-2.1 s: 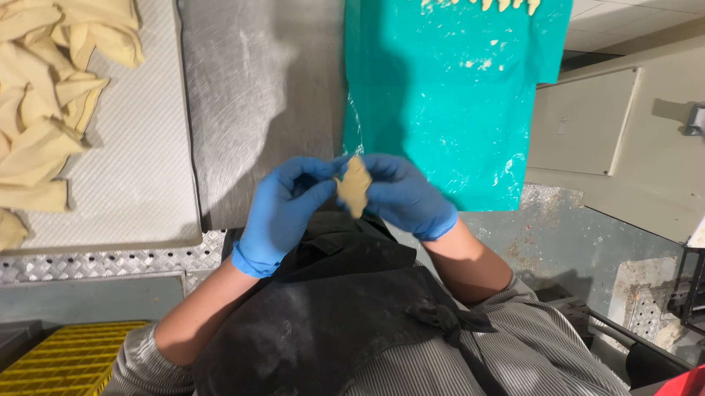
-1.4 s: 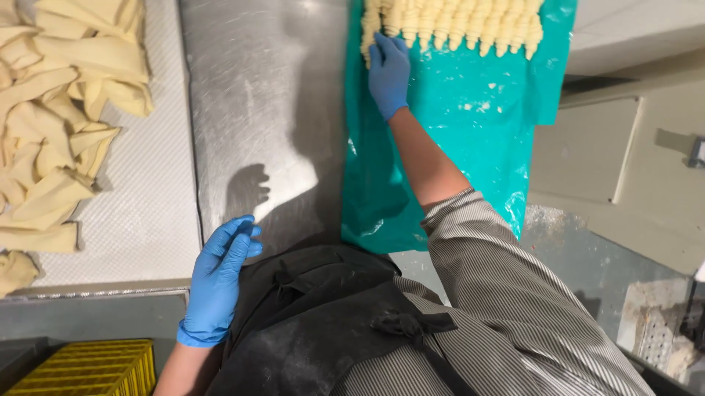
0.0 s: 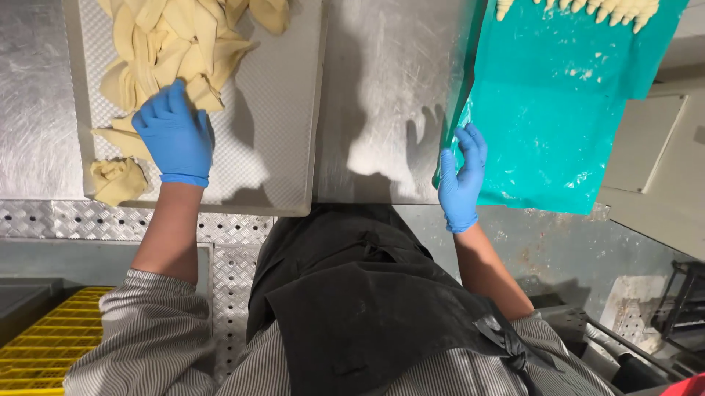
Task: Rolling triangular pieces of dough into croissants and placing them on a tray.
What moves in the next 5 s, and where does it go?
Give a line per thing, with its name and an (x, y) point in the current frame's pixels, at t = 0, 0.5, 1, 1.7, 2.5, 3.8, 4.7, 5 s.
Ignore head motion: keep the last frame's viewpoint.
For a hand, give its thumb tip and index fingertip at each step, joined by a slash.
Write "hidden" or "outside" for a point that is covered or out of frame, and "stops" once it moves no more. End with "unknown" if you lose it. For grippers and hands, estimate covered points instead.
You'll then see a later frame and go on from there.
croissant dough piece: (165, 101) (257, 135) (340, 126) (383, 115) (375, 117) (383, 81) (381, 86) (386, 93)
flat dough triangle: (165, 101) (256, 132) (336, 130) (217, 123) (252, 96) stops
croissant dough piece: (165, 101) (256, 132) (334, 131) (212, 122) (245, 96) stops
left hand: (202, 119)/(180, 87) (247, 144)/(237, 119) (330, 148)/(324, 122) (193, 139)/(184, 128) (387, 192)/(388, 150) (386, 172)/(388, 136) (374, 154)/(376, 123) (373, 157)/(380, 128)
right hand: (445, 151)/(457, 131) (365, 164)/(359, 142) (362, 146)/(352, 137) (415, 118)/(414, 109) (377, 121)/(386, 106) unknown

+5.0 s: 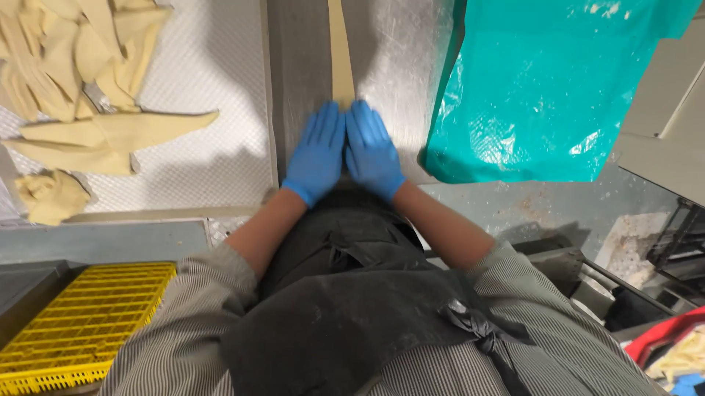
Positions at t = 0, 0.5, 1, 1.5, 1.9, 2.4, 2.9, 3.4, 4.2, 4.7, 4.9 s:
croissant dough piece: (342, 72) (334, 53) (334, 144) (379, 169) (434, 157) (448, 152) (449, 154) (433, 146) (454, 93) outside outside
left hand: (337, 148)/(341, 114) (307, 169)/(290, 132) (312, 160)/(316, 140) (309, 178)/(318, 165) (351, 166)/(356, 151) (381, 164)/(389, 148) (377, 164)/(382, 146) (385, 153)/(392, 135) (367, 136)/(358, 111) (305, 152)/(305, 130) (292, 150)/(293, 129)
right hand: (350, 146)/(349, 113) (338, 104)/(327, 73) (354, 134)/(334, 111) (388, 174)/(369, 137) (438, 172)/(407, 135) (457, 164)/(426, 128) (451, 164)/(417, 125) (438, 157)/(408, 120) (462, 97)/(447, 68) outside outside

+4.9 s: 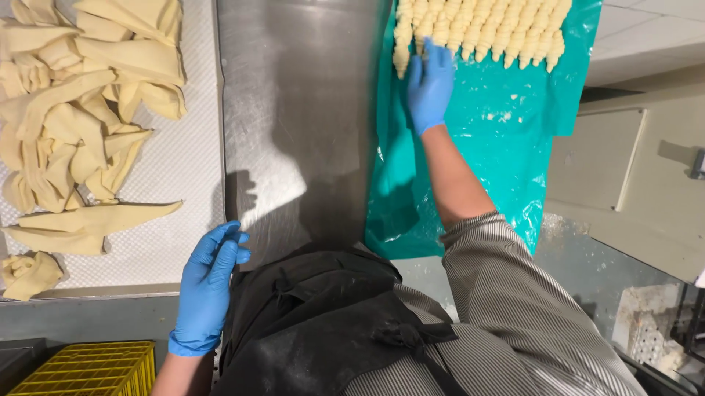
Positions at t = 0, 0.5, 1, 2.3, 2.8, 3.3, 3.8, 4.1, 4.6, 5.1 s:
rolled croissant: (401, 55) (404, 38) (390, 60) stops
croissant dough piece: (423, 37) (423, 37) (427, 47) (401, 61) stops
flat dough triangle: (121, 216) (121, 216) (121, 216) (156, 211) (229, 223) (233, 223) (269, 203) (288, 198) (310, 199) (315, 181)
croissant dough piece: (112, 217) (112, 217) (112, 217) (150, 216) (224, 226) (226, 227) (204, 220) (143, 222) (152, 224) (152, 224)
left hand: (232, 244)/(237, 226) (228, 243)/(235, 225) (225, 245)/(232, 225) (155, 218)/(141, 217) (231, 249)/(210, 215) (231, 249)/(213, 220) (158, 239)/(159, 225) (182, 231)/(186, 222) (305, 215)/(311, 201) (319, 229)/(308, 202)
right hand: (417, 56)/(432, 35) (406, 52)/(415, 43) (424, 51)/(439, 37) (309, 200)/(301, 185) (240, 254)/(223, 221) (244, 251)/(228, 229) (287, 206)/(281, 197) (296, 208)/(290, 197) (309, 188)/(305, 192) (308, 193)/(303, 188)

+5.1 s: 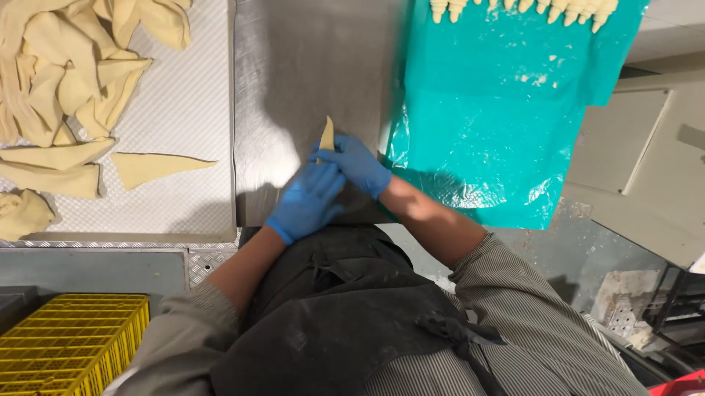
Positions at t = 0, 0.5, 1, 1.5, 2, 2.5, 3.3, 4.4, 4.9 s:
flat dough triangle: (326, 143) (327, 137) (327, 143) (329, 142) (328, 165) (160, 101) stops
croissant dough piece: (149, 167) (149, 167) (149, 167) (149, 167) (149, 167) (166, 171) (339, 182) (343, 140) (335, 147)
left hand: (330, 193)/(320, 164) (344, 220)/(345, 178) (347, 220)/(347, 177) (348, 219)/(348, 175) (321, 185)/(299, 157) (149, 178)/(120, 171) (297, 185)/(287, 159) (351, 227)/(357, 188) (324, 190)/(321, 189)
right hand: (320, 154)/(314, 149) (314, 96)/(312, 98) unknown

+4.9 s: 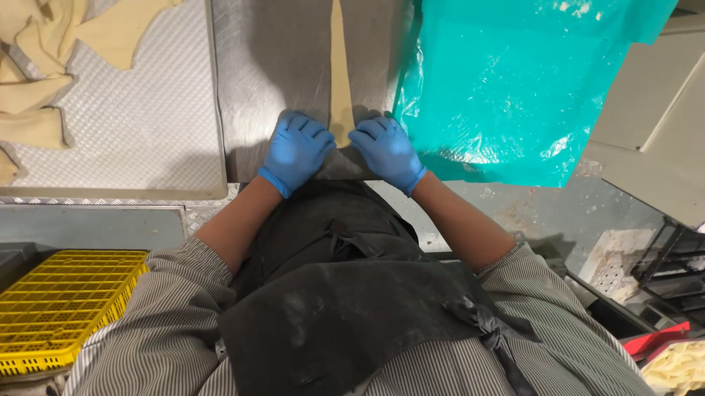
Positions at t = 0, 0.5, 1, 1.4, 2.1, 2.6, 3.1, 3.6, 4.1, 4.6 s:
croissant dough piece: (340, 93) (340, 83) (336, 79) (334, 60) (423, 164) (454, 177) (441, 176) (457, 178) (410, 180) outside
left hand: (327, 143)/(324, 141) (336, 168)/(339, 133) (329, 134)/(322, 94) (296, 147)/(277, 108) (350, 162)/(357, 149) (346, 164)/(354, 152) (350, 167)/(358, 155) (348, 159)/(354, 146) (339, 160)/(344, 139) (283, 150)/(286, 127)
right hand: (361, 144)/(352, 134) (342, 169)/(346, 134) (338, 150)/(341, 113) (338, 108)/(326, 77) (405, 171)/(384, 138) (424, 175)/(401, 136) (413, 177)/(386, 140) (413, 170)/(390, 129) (379, 170)/(358, 141) outside

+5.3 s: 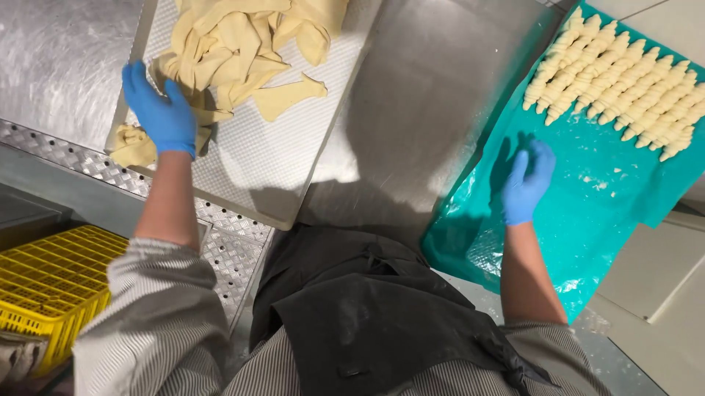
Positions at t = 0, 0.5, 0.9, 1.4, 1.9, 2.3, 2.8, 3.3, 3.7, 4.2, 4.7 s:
dough triangle: hidden (176, 81) (164, 66) (175, 89) (353, 135) (371, 138) (456, 156) (428, 145) (419, 153) (419, 145) (424, 143)
dough triangle: hidden (174, 82) (160, 67) (167, 91) (355, 133) (369, 137) (297, 126) (321, 122) stops
long dough strip: hidden (180, 81) (171, 67) (196, 73) (346, 124) (331, 142) stops
left hand: (170, 88)/(149, 73) (169, 55)/(156, 57) (177, 57)/(168, 57) (185, 99)/(177, 80) (338, 148)/(348, 146) (360, 155)/(363, 137) (289, 146)/(274, 130) (336, 153)/(325, 125) (394, 177)/(398, 173) (389, 194)/(401, 168) (397, 172)/(409, 143)
right hand: (522, 152)/(531, 143) (515, 184)/(519, 175) (505, 186)/(511, 178) (444, 183)/(449, 164) (348, 171)/(368, 128) (388, 158)/(384, 138) (480, 165)/(477, 144) (429, 182)/(429, 180) (418, 189)/(418, 176) (391, 199)/(408, 174) (400, 187)/(416, 161)

